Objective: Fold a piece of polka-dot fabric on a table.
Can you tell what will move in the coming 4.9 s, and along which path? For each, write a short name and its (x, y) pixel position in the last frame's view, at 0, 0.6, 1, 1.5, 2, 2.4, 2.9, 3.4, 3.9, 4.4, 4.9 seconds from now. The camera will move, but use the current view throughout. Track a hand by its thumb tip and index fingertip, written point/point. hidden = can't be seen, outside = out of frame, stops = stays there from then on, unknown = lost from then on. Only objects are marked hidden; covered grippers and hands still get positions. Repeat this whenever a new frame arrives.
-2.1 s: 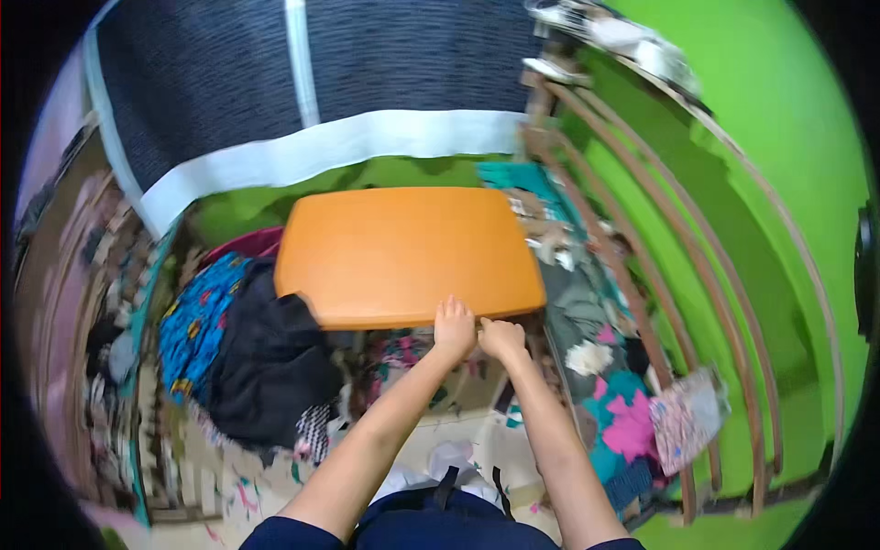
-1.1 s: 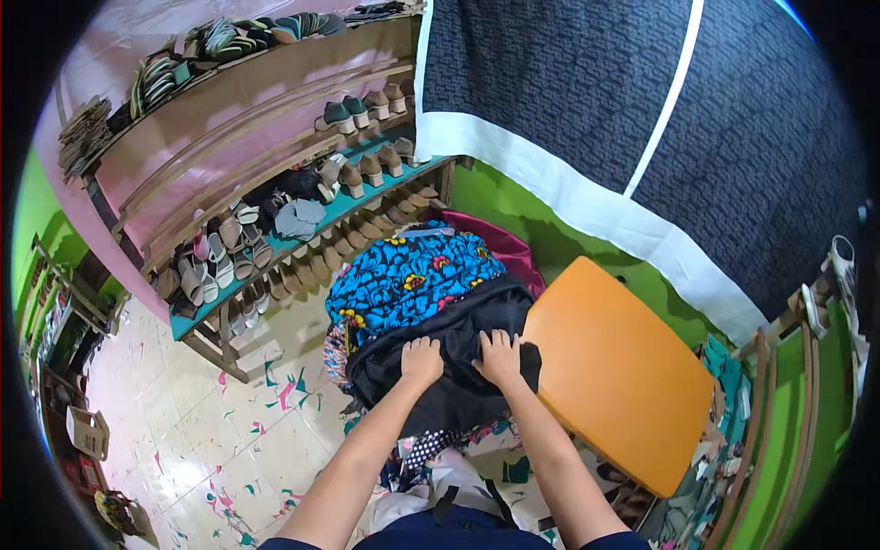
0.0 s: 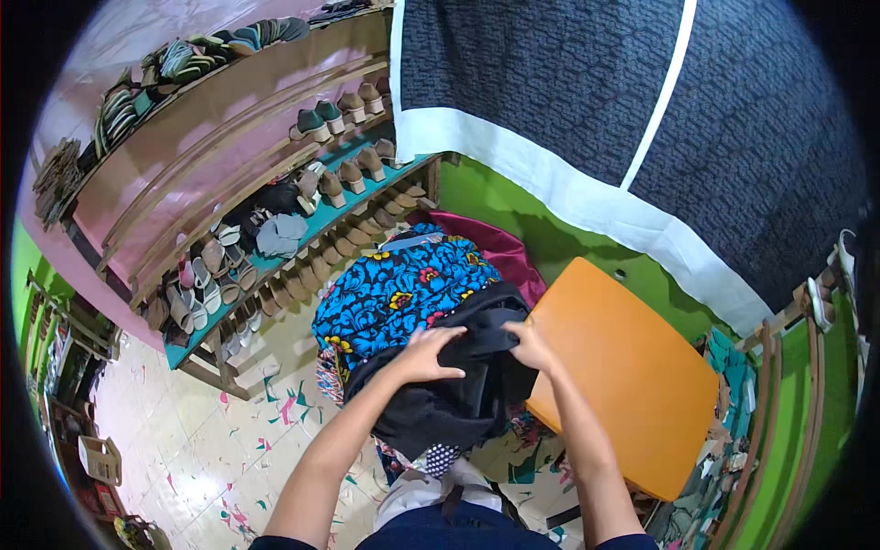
black and white polka-dot fabric: (447, 378) (531, 347) (514, 335) (576, 352) (628, 378) (641, 373) (657, 387) (633, 382) (646, 369) (661, 352) (631, 377)
left hand: (462, 375)/(463, 331) (468, 308)/(476, 292) (453, 272)/(465, 259) (503, 374)/(513, 315) (594, 370)/(599, 362) (685, 365)/(693, 340) (656, 360)/(665, 348) (602, 370)/(613, 348) (609, 304)/(613, 300) (621, 374)/(634, 362) (594, 430)/(592, 427)
right hand: (508, 345)/(498, 329) (653, 284)/(651, 269) (644, 316)/(637, 293) (698, 337)/(699, 315) (713, 394)/(714, 379) (699, 365)/(701, 358) (718, 375)/(716, 370) (711, 388)/(721, 381) (652, 423)/(644, 400) (689, 421)/(691, 409) (643, 419)/(633, 420)

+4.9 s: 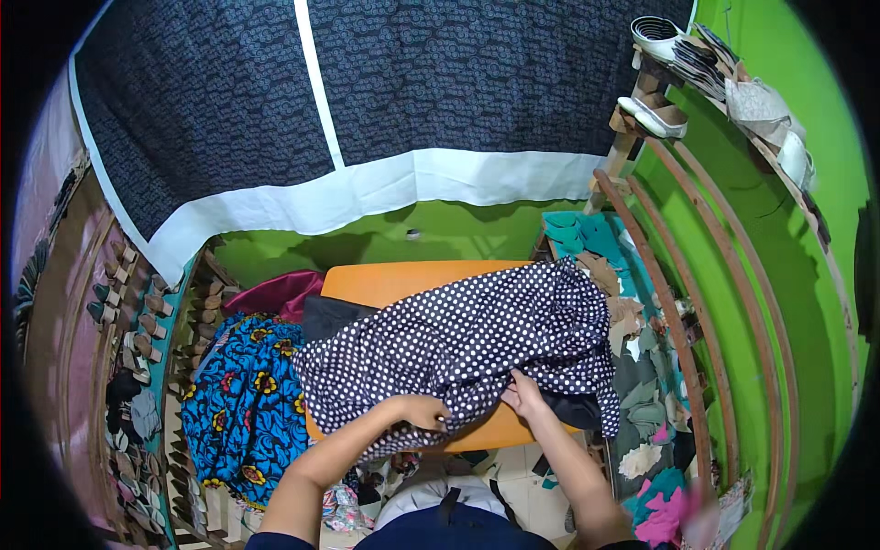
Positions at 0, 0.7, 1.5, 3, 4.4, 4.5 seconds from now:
black and white polka-dot fabric: (454, 351) (474, 372) (486, 381) (420, 357) (445, 394) (444, 400)
left hand: (443, 430)/(446, 423) (405, 338)/(393, 324) (431, 412)/(425, 415) (283, 344)/(297, 344) (260, 424)/(259, 418) (257, 427)/(255, 421)
right hand: (513, 369)/(504, 374) (546, 400)/(536, 401) (556, 370)/(548, 371) (577, 291)/(571, 296) (645, 363)/(640, 359) (645, 369)/(640, 365)

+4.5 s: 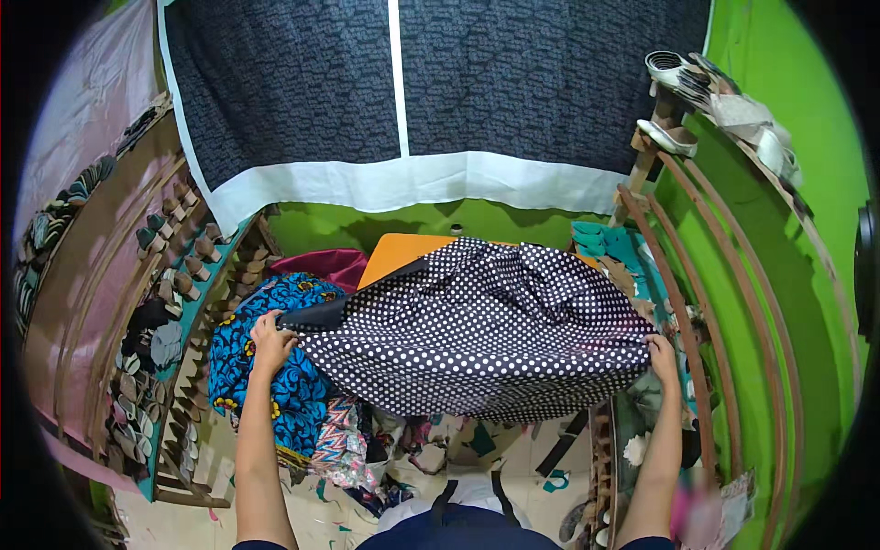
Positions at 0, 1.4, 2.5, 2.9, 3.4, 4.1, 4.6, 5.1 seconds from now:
black and white polka-dot fabric: (478, 333) (458, 518) outside outside outside (470, 448) (477, 307) (496, 241)
left hand: (296, 343)/(297, 338) (306, 530)/(306, 523) (222, 479)/(229, 476) (234, 485)/(234, 486) (238, 476)/(238, 479) (258, 331)/(258, 322) (289, 219)/(287, 217) (348, 162)/(345, 161)
right hand: (656, 343)/(651, 339) (656, 504)/(662, 502) (660, 486)/(660, 475) (694, 467)/(691, 460) (705, 476)/(714, 454) (716, 376)/(718, 369) (703, 263)/(703, 259) (656, 202)/(658, 200)

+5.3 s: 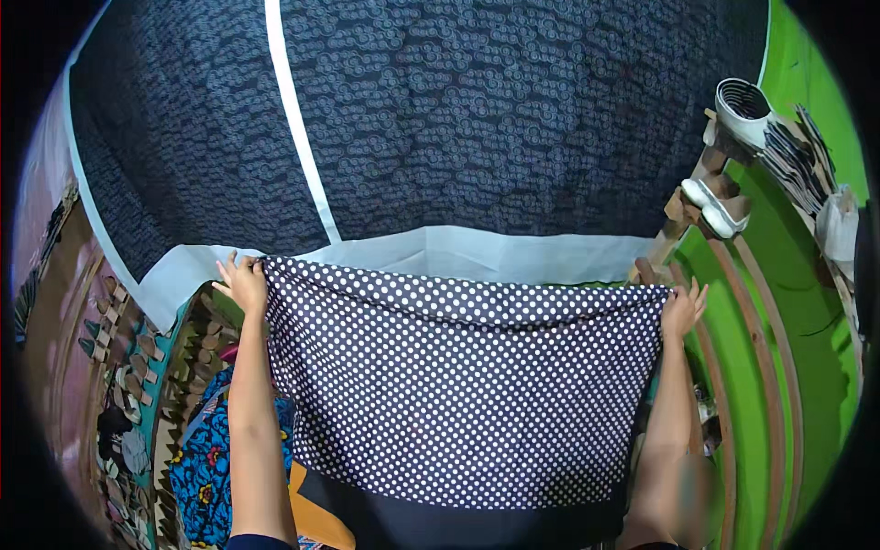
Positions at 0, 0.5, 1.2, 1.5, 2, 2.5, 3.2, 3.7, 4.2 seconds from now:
black and white polka-dot fabric: (461, 399) (458, 457) (455, 524) (457, 540) (461, 524) (462, 523) (470, 518) (459, 511) (463, 499)
left hand: (258, 265)/(255, 263) (246, 349)/(244, 347) (238, 486)/(236, 484) (234, 511)/(233, 510) (270, 542)/(271, 541) (305, 546)/(305, 541) (338, 538)/(336, 535) (362, 520)/(356, 511) (383, 453)/(385, 434)
right hand: (675, 298)/(677, 293) (674, 363)/(676, 357) (682, 481)/(683, 475) (688, 494)/(687, 493) (643, 522)/(644, 521) (624, 529)/(626, 527) (611, 527)/(613, 524) (605, 508)/(616, 496) (584, 449)/(586, 430)

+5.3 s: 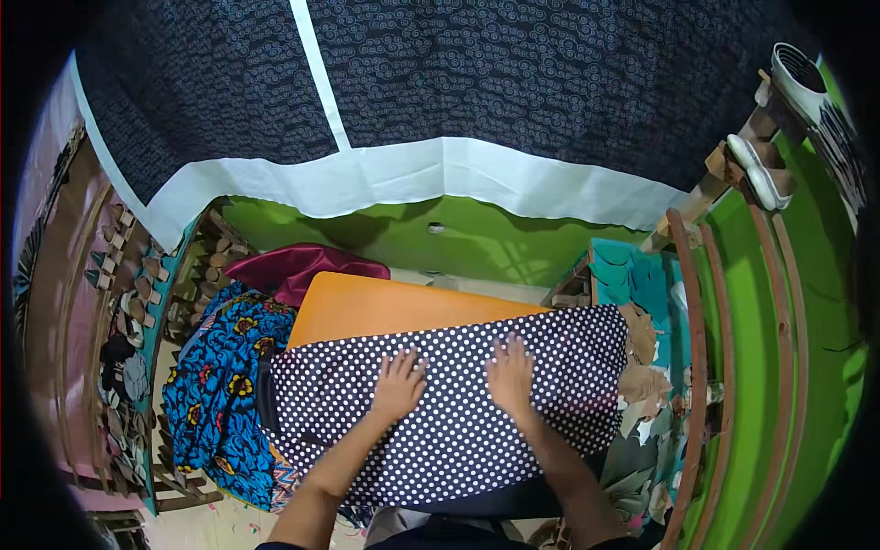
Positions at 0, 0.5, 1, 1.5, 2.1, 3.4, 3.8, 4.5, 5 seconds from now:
black and white polka-dot fabric: (454, 410) (441, 415) (438, 415) (434, 422) (434, 448) (502, 429) (494, 422) stops
left hand: (427, 378)/(427, 354) (344, 371)/(340, 350) (308, 362)/(304, 347) (310, 375)/(303, 366) (278, 398)/(274, 387) (448, 397)/(443, 397) (468, 384)/(484, 368) (409, 433)/(425, 417) (399, 441)/(421, 422)
right hand: (504, 361)/(510, 340) (507, 383)/(519, 364) (317, 480)/(323, 441) (326, 477)/(320, 464) (339, 505)/(333, 491) (478, 443)/(490, 440) (552, 419)/(570, 410) (421, 463)/(451, 458) (479, 440)/(486, 436)

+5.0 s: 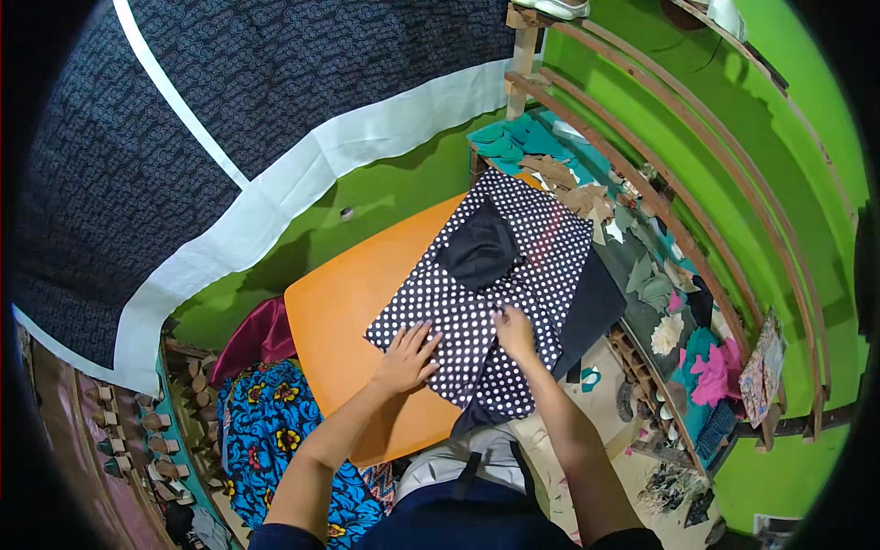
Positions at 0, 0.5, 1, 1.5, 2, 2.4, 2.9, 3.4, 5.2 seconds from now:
black and white polka-dot fabric: (492, 296) (493, 297) (493, 298) (494, 302) (494, 298) (495, 295) (465, 324) (484, 295) (496, 296)
left hand: (438, 366)/(441, 334) (463, 402)/(472, 388) (479, 404)/(474, 392) (476, 414)/(496, 383) (424, 389)/(447, 372) (389, 355)/(405, 334) (332, 325)/(338, 319) (443, 248)/(453, 231) (484, 354)/(505, 346)
right hand: (494, 316)/(497, 312) (449, 437)/(458, 421) (498, 429)/(500, 417) (533, 422)/(530, 416) (494, 427)/(498, 401) (505, 412)/(493, 392) (487, 406)/(464, 386) (555, 332)/(551, 318) (539, 411)/(531, 397)

